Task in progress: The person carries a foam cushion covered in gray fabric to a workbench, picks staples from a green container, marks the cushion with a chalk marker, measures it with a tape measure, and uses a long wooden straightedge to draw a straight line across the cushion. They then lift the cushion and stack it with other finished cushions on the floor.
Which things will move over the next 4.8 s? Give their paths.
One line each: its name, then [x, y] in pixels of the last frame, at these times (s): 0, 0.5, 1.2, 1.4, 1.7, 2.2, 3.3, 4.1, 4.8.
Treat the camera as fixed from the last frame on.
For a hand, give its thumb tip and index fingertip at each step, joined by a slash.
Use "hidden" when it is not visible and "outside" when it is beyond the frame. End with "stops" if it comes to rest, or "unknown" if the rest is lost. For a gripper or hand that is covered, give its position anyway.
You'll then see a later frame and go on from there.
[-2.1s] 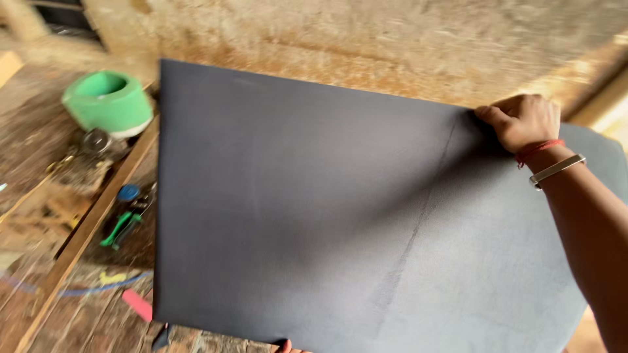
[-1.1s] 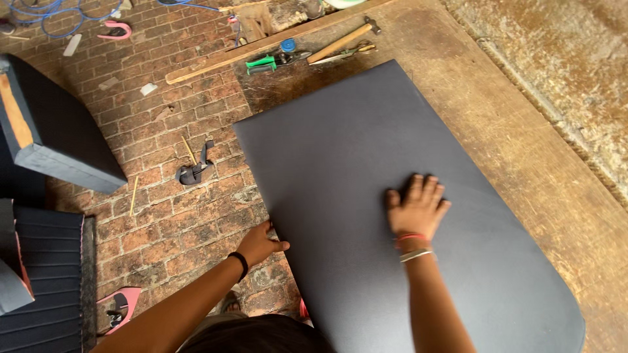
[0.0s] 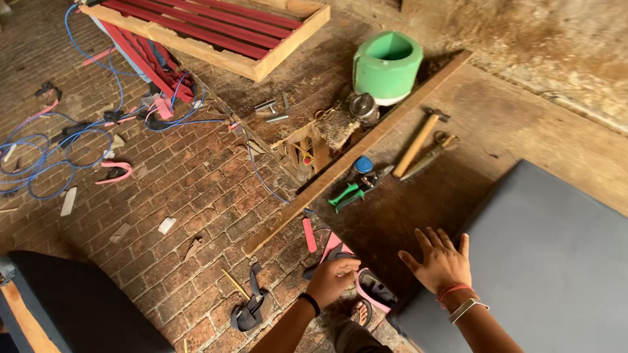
gray fabric-covered cushion: [535, 279] [553, 235] stops
green foam container: [387, 67] [387, 67] [397, 72] [405, 58] [444, 88] [446, 174] [434, 173] [428, 173] [426, 183]
blue tape measure: [363, 165] [361, 164] [397, 165] [408, 155] [474, 155] [479, 208] [462, 207] [457, 201] [464, 206]
left hand: [357, 273]/[359, 262] [341, 190]/[344, 189] [375, 94]/[375, 79] [376, 83]/[375, 77] [394, 115]/[392, 112] [391, 188]/[403, 178] [409, 166]/[413, 169] [405, 184]/[413, 183] [415, 198]/[412, 198]
right hand: [401, 253]/[418, 229] [358, 183]/[369, 169] [390, 181]/[406, 180] [401, 170]/[413, 170] [493, 175]/[483, 169] [462, 209]/[480, 216] [441, 208]/[465, 215] [432, 205]/[459, 210] [445, 204]/[466, 205]

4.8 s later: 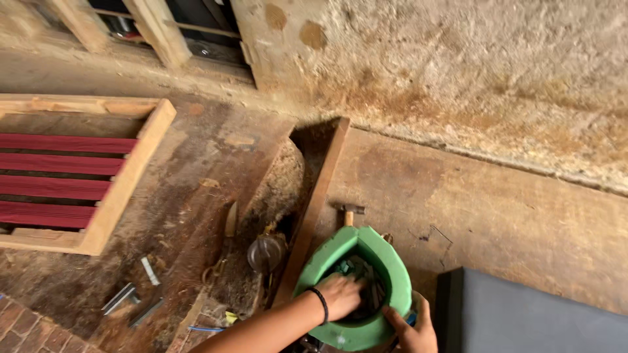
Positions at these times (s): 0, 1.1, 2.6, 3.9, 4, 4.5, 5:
green foam container: [355, 286] [363, 304] [361, 293] [355, 287] stops
blue tape measure: [410, 319] [420, 349] [415, 335] [407, 326] stops
left hand: [351, 301]/[347, 300] [349, 313]/[347, 313] [348, 297]/[343, 295] [350, 292]/[349, 291] [342, 303]/[339, 305] [333, 298]/[329, 298] [334, 293]/[330, 296]
right hand: [386, 308]/[405, 292] [393, 336]/[411, 315] [388, 325]/[406, 306] [381, 317]/[401, 303] stops

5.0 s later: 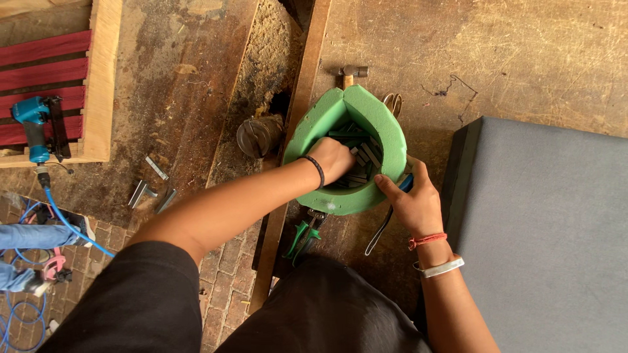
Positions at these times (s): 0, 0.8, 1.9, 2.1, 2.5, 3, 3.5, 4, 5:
green foam container: [344, 150] [343, 151] [406, 53] [442, 5] [466, 33] stops
blue tape measure: [405, 183] [401, 180] [466, 96] [470, 75] [442, 207] outside outside outside [441, 324]
small chalk piece: hidden hidden [291, 158] [316, 161] [399, 227] [534, 334] outside hidden hidden
left hand: [338, 163]/[335, 166] [346, 169]/[342, 170] [290, 163]/[294, 163] [315, 165]/[322, 168] [380, 195]/[388, 194] [534, 333]/[529, 339] outside/[548, 338] outside/[500, 342] [446, 315]/[442, 315]
right hand: [378, 178]/[404, 159] [374, 175]/[400, 154] [474, 58]/[461, 70] [488, 38]/[476, 46] [441, 198]/[450, 179] [517, 348]/[530, 322] outside outside [514, 132]/[489, 145]

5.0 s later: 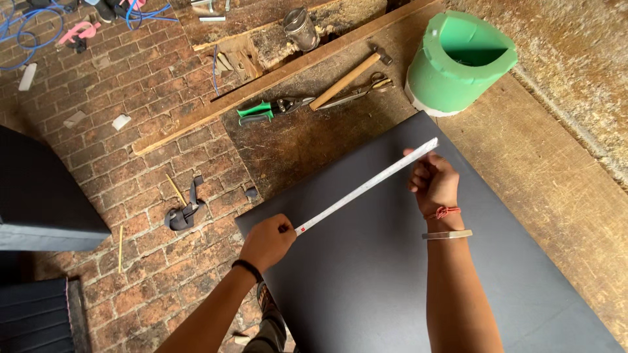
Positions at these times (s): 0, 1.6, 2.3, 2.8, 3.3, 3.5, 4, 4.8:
blue tape measure: [283, 231] [231, 235] [325, 188] [327, 181] [321, 184] [260, 209] [222, 235] [276, 207]
left hand: [291, 233]/[289, 237] [241, 233]/[242, 233] [331, 189]/[328, 185] [332, 177]/[330, 178] [327, 180]/[325, 183] [271, 207]/[267, 211] [234, 232]/[232, 230] [281, 206]/[282, 206]

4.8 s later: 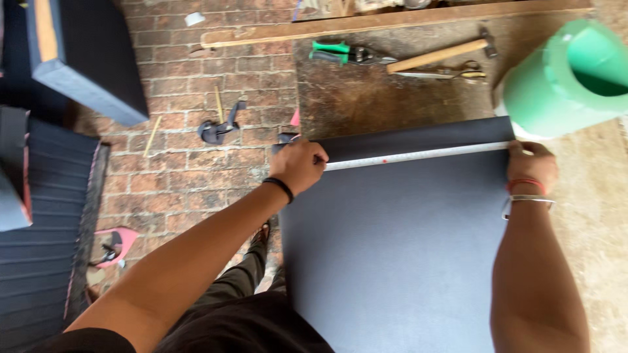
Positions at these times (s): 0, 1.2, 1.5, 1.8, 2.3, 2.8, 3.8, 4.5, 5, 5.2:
blue tape measure: [314, 161] [376, 160] [377, 160] [376, 161] [384, 157] [393, 156] [394, 154] [389, 173] outside outside
small chalk piece: hidden [439, 178] hidden hidden hidden hidden [421, 167] outside outside outside
left hand: [322, 161]/[323, 162] [385, 158]/[388, 162] [386, 158]/[387, 161] [387, 160]/[389, 162] [396, 156]/[394, 154] [397, 156]/[393, 157] [398, 150]/[394, 149] [408, 178]/[402, 174] outside outside
right hand: [511, 138]/[523, 142] [440, 181]/[433, 170] [447, 167]/[441, 159] [512, 145]/[515, 139] [511, 147]/[512, 146] [494, 152]/[493, 144] [424, 167]/[421, 162] outside outside outside

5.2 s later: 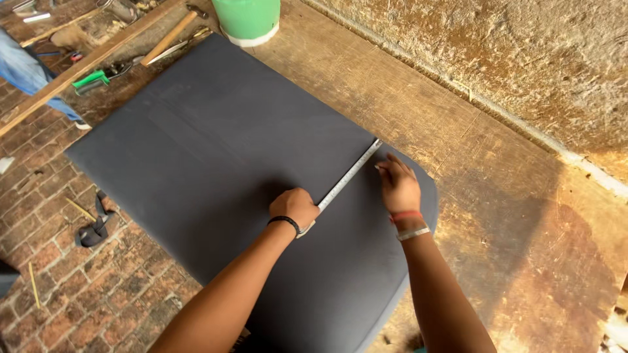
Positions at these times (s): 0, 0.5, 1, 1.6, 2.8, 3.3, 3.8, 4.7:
blue tape measure: [304, 220] [300, 213] [292, 210] [293, 205] [290, 204] [294, 205] [296, 205] [248, 226]
small chalk piece: [378, 168] hidden hidden hidden hidden [320, 191] [320, 190] [333, 216]
left hand: [313, 209]/[311, 210] [309, 205]/[307, 205] [299, 205]/[296, 205] [293, 203]/[294, 204] [302, 201]/[295, 202] [305, 201]/[300, 203] [305, 201]/[300, 201] [240, 198]/[249, 204]
right hand: [382, 169]/[380, 165] [365, 136]/[364, 136] [362, 136]/[361, 136] [364, 128]/[363, 127] [364, 129]/[363, 127] [325, 191]/[321, 185] [327, 196]/[325, 194] [338, 220]/[334, 219]

